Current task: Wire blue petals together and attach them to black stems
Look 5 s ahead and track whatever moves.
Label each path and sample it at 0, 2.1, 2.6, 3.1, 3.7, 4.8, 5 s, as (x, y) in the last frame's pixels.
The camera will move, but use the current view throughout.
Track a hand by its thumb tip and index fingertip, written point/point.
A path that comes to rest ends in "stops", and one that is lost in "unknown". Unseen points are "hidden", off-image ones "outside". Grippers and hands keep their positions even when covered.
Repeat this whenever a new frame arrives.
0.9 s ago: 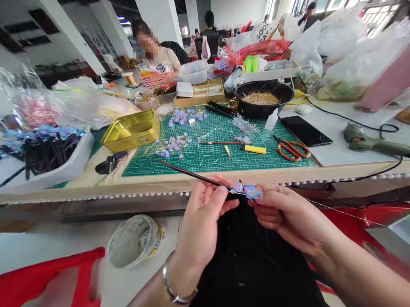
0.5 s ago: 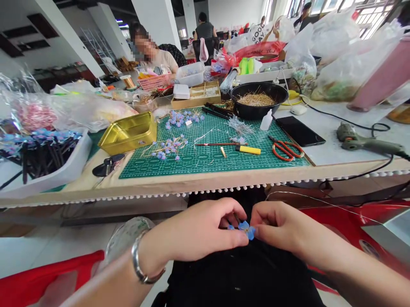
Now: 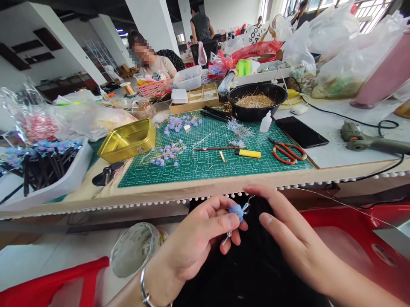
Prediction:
black stem with blue flowers: (236, 214) hidden hidden (352, 139) (253, 166) (262, 178) (262, 189)
thin light blue wire: (327, 198) hidden hidden (320, 163) (409, 235) (254, 234) (271, 228)
left hand: (242, 216)/(239, 213) (271, 131)/(270, 134) (299, 123)/(294, 121) (284, 122)/(284, 137) (246, 220)/(258, 211) (220, 248)/(233, 243) (259, 250)/(269, 267)

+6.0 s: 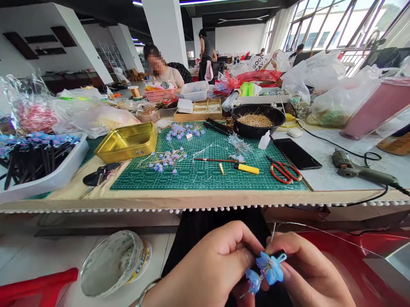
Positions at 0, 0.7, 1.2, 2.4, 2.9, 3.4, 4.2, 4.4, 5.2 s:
black stem with blue flowers: (268, 267) (271, 267) (256, 247) (251, 262) (250, 262) (244, 248) (263, 283) (265, 281) (249, 255)
thin light blue wire: (314, 229) (325, 230) (328, 226) (323, 233) (336, 227) (335, 230) (329, 237) (321, 224) (318, 237)
left hand: (259, 247)/(264, 259) (253, 250)/(268, 262) (260, 243)/(257, 255) (242, 262)/(248, 249) (249, 262)/(250, 259) (249, 246)/(244, 257) unknown
right hand: (273, 259)/(270, 261) (278, 261)/(274, 258) (278, 254)/(267, 249) (283, 279)/(269, 290) (287, 270)/(271, 276) (266, 271)/(254, 273) (274, 279)/(260, 271) (271, 272)/(262, 269) (279, 269)/(270, 283)

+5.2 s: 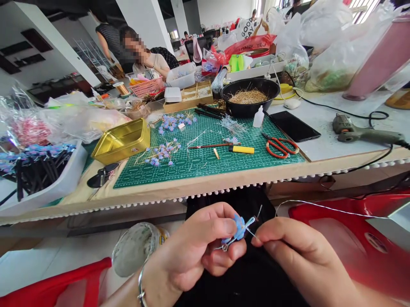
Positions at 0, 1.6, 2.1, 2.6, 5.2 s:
black stem with blue flowers: (237, 228) (235, 239) (232, 233) (229, 227) (236, 246)
thin light blue wire: (304, 203) hidden hidden (314, 203) hidden
left hand: (239, 226)/(235, 226) (218, 239)/(236, 219) unknown

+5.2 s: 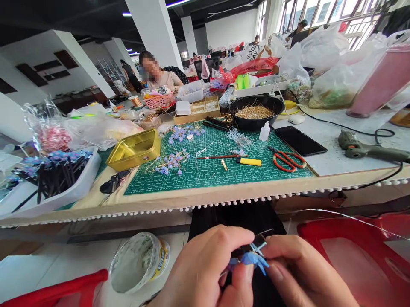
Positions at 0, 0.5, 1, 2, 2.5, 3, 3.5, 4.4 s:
black stem with blue flowers: (251, 258) (246, 256) (238, 249) (237, 253) (235, 245) (233, 246) (226, 236) (222, 237)
thin light blue wire: hidden hidden (315, 221) (271, 266) (249, 289) (262, 264) (256, 263) (256, 257)
left hand: (235, 263)/(254, 241) (233, 260)/(250, 247) (243, 246)/(237, 247) (225, 262)/(238, 251) (237, 241)/(240, 243) (235, 247)/(231, 245) (226, 234)/(221, 236) (223, 236)/(220, 235)

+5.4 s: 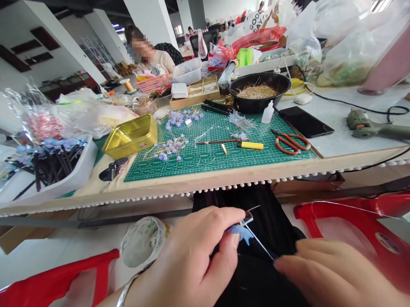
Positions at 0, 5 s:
black stem with blue flowers: (240, 229) (248, 245)
thin light blue wire: (261, 244) (324, 200)
left hand: (233, 238)/(247, 217) (237, 245)/(251, 231)
right hand: (290, 268)/(276, 274) (281, 257)/(264, 258)

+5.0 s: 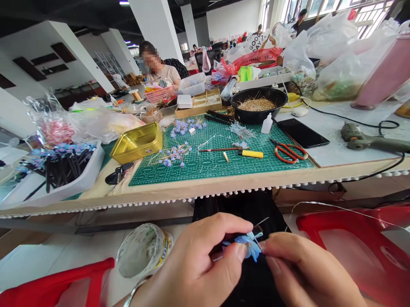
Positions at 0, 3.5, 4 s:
black stem with blue flowers: (248, 244) (240, 235) (266, 274)
thin light blue wire: (314, 203) hidden (258, 226)
left hand: (237, 244)/(251, 231) (232, 236)/(241, 234) (252, 277)/(263, 287)

